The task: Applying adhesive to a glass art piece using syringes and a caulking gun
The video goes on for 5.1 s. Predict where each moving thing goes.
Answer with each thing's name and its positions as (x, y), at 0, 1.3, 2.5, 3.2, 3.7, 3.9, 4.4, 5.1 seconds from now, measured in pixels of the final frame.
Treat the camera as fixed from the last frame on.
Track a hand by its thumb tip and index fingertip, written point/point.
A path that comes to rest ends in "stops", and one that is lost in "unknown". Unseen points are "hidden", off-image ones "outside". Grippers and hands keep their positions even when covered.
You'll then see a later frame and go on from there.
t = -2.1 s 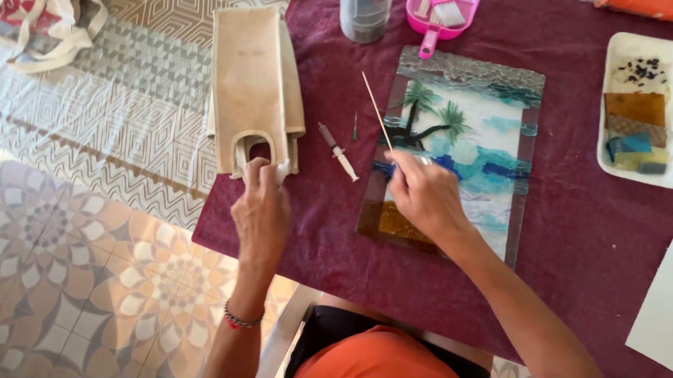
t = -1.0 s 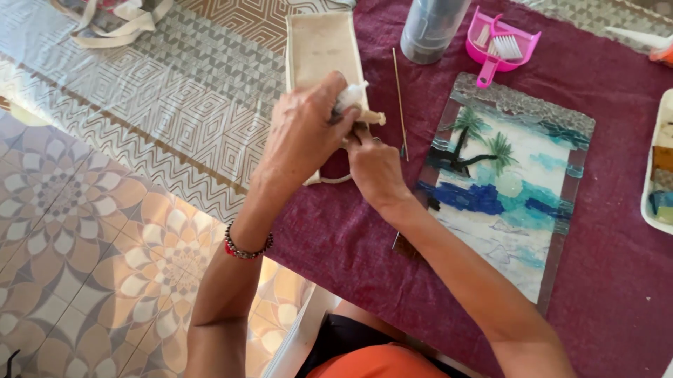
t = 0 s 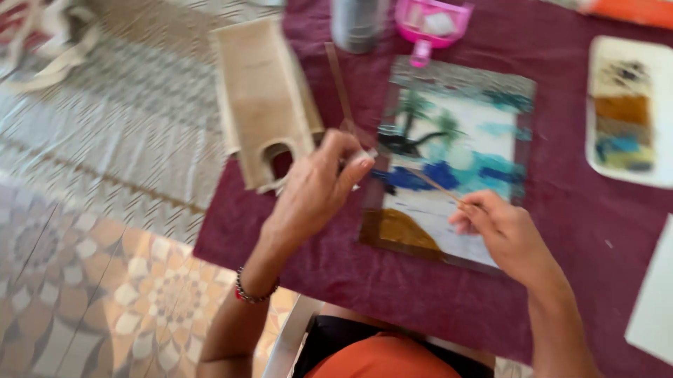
long wooden skewer: (452, 195) (580, 168) (571, 189) (513, 159) (504, 167) (495, 163) (480, 160) (473, 155)
large translucent syringe barrel: (361, 160) (457, 220) (451, 191) (426, 180) (421, 174) (417, 173) (406, 174) (398, 169)
black-tipped syringe plunger: hidden hidden (448, 232) (432, 210) (428, 208) (424, 207) (415, 208) (410, 204)
left hand: (367, 162)/(356, 148) (452, 217)/(476, 217) (449, 194)/(462, 170) (427, 189)/(439, 169) (422, 181)/(438, 161) (416, 179)/(433, 158) (401, 172)/(418, 162) (391, 159)/(405, 155)
right hand: (464, 210)/(456, 207) (518, 197)/(508, 194) (492, 216)/(500, 220) (433, 218)/(444, 224) (427, 218)/(434, 231) (423, 215)/(431, 230) (415, 213)/(424, 235) (412, 210)/(422, 236)

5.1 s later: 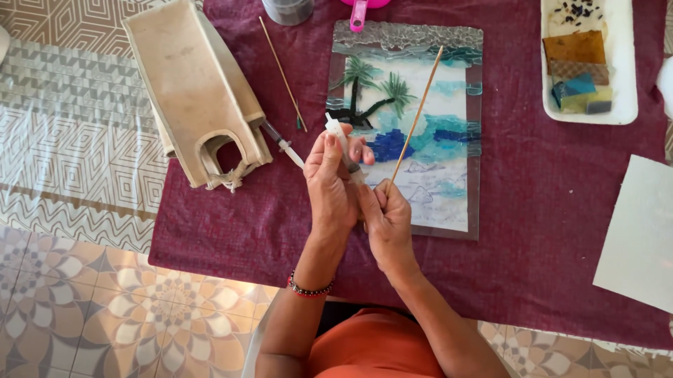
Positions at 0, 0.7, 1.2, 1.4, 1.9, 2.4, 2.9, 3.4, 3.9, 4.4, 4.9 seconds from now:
long wooden skewer: (416, 120) (407, 126) (399, 131) (406, 127) (400, 99) (400, 105) (398, 116) (426, 148) (555, 135) (578, 274) (492, 295)
large translucent syringe barrel: (342, 145) (332, 146) (329, 149) (338, 143) (335, 152) (339, 153) (342, 157) (325, 138) (351, 145) (380, 168) (387, 175)
black-tipped syringe plunger: (359, 180) (352, 184) (349, 188) (355, 184) (358, 186) (356, 186) (359, 191) (380, 209) (516, 191) (524, 202) (524, 202)
left hand: (332, 136)/(347, 129) (317, 131)/(336, 128) (311, 129)/(330, 128) (323, 125)/(342, 123) (320, 138)/(338, 130) (323, 134)/(342, 132) (329, 138)/(345, 136) (292, 117)/(313, 107) (349, 152)/(349, 119) (378, 174)/(378, 137) (382, 178)/(380, 151)
right hand: (363, 185)/(376, 211) (356, 193)/(373, 219) (353, 196)/(371, 222) (362, 197)/(374, 217) (356, 188)/(367, 197) (357, 187)/(369, 202) (358, 191)/(372, 211) (380, 206)/(390, 227) (517, 189)/(529, 195) (527, 241)/(492, 225) (431, 239)/(441, 239)

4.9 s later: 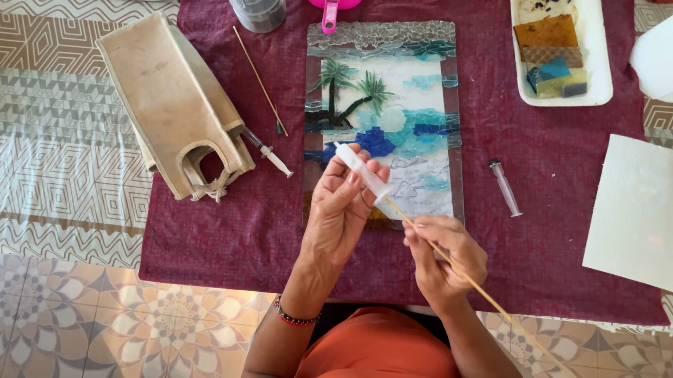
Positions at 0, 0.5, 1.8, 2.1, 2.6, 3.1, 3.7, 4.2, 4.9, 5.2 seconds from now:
long wooden skewer: (473, 283) (458, 258) (432, 242) (427, 266) (438, 234) (427, 226) (422, 222) (433, 245) (430, 226) (426, 224)
large translucent syringe barrel: (364, 172) (372, 178) (376, 188) (379, 192) (372, 189) (369, 190) (364, 186) (377, 194) stops
left hand: (359, 176)/(356, 149) (368, 183)/(363, 156) (374, 192)/(366, 164) (380, 198)/(366, 170) (371, 198)/(368, 161) (368, 197)/(368, 160) (361, 190)/(361, 151) (378, 198)/(363, 160) (371, 199)/(370, 152) (371, 202)/(372, 153)
right hand: (411, 232)/(420, 232) (433, 234)/(416, 221) (422, 235)/(406, 216) (405, 228)/(408, 223) (420, 224)/(405, 211) (421, 224)/(409, 210) (423, 225)/(411, 213) (418, 233)/(411, 222) (418, 221)/(408, 213) (420, 221)/(411, 215)

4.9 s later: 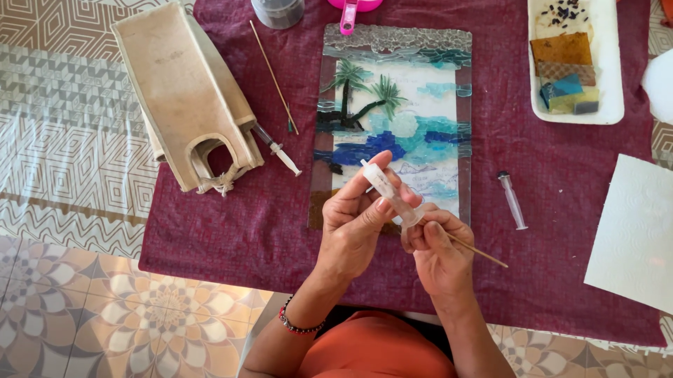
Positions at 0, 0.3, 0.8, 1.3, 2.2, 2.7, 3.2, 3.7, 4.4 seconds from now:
long wooden skewer: (442, 232) (437, 230) (428, 227) (428, 230) (454, 242) (437, 239) (440, 248) (456, 257) (461, 248)
left hand: (387, 201)/(387, 155) (387, 205)/(390, 156) (387, 206)/(392, 159) (390, 203)/(388, 171) (391, 205)/(388, 170) (389, 203)/(390, 169) (393, 203)/(381, 183) (393, 203)/(373, 175) (393, 202)/(387, 170)
right hand: (430, 226)/(420, 218) (430, 227)/(422, 221) (428, 225)/(419, 225) (429, 228)/(416, 234) (436, 233)/(423, 221) stops

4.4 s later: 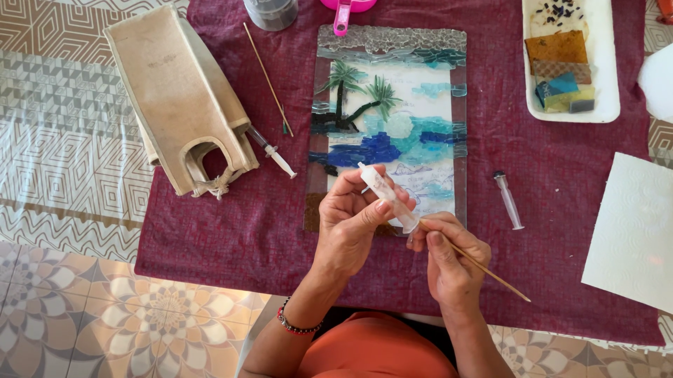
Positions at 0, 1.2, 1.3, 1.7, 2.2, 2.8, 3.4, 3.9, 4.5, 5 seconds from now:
long wooden skewer: (457, 249) (440, 241) (439, 241) (452, 248) (445, 241) (438, 234) (429, 233) stops
large translucent syringe barrel: (389, 196) (387, 196) (387, 197) (389, 195) (394, 201) (392, 200) (391, 202) (382, 196) (373, 179) (380, 180)
left hand: (387, 205)/(382, 171) (385, 205)/(382, 171) (385, 204)/(381, 171) (388, 202)/(381, 174) (393, 209)/(384, 178) (392, 208)/(385, 178) (387, 208)/(385, 176) (374, 200)/(377, 168) (363, 179)/(368, 154) (372, 178)/(382, 158)

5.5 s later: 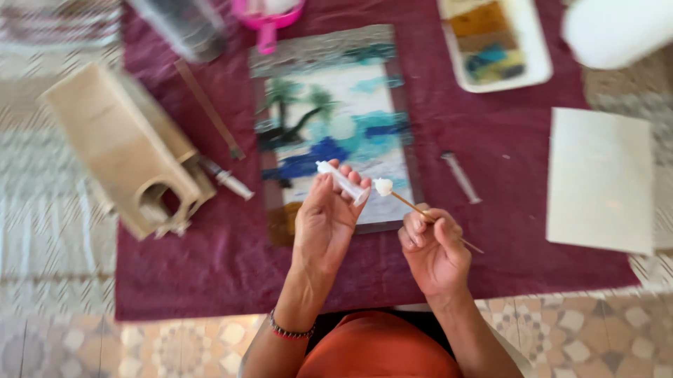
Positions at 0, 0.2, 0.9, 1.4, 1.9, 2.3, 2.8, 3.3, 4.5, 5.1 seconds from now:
beige canvas bag: (124, 147) (124, 147) (124, 147) (124, 147) (124, 147) (124, 147) (124, 147) (124, 147) (147, 129) (134, 123)
long wooden skewer: (429, 217) (542, 214) (671, 213) (672, 198) (653, 206) (647, 211) (623, 238) (532, 204) (369, 236) (369, 236)
large translucent syringe barrel: (343, 182) (404, 181) (526, 133) (569, 94) (562, 96) (563, 116) (560, 121) (459, 130) outside outside
small syringe with white plunger: (225, 177) (225, 177) (225, 177) (225, 177) (225, 177) (225, 177) (225, 177) (225, 177) (225, 177) (219, 136)
white paper towel sheet: (600, 180) (600, 180) (600, 180) (600, 180) (591, 176) (588, 175) (582, 170) (588, 182) stops
left hand: (329, 177)/(338, 162) (396, 168)/(406, 158) (554, 145)/(536, 135) (565, 107)/(562, 107) (564, 111)/(551, 107) (567, 132)/(557, 126) (559, 134)/(560, 127) (492, 153)/(485, 154) (34, 141)/(23, 154) outside
right hand: (440, 221)/(425, 212) (534, 221)/(517, 218) (597, 184)/(606, 171) (586, 185)/(602, 173) (575, 187)/(583, 172) (568, 184)/(568, 171) (567, 205)/(563, 194) (526, 203)/(516, 179) (262, 213)/(244, 198) (235, 161)/(228, 146)

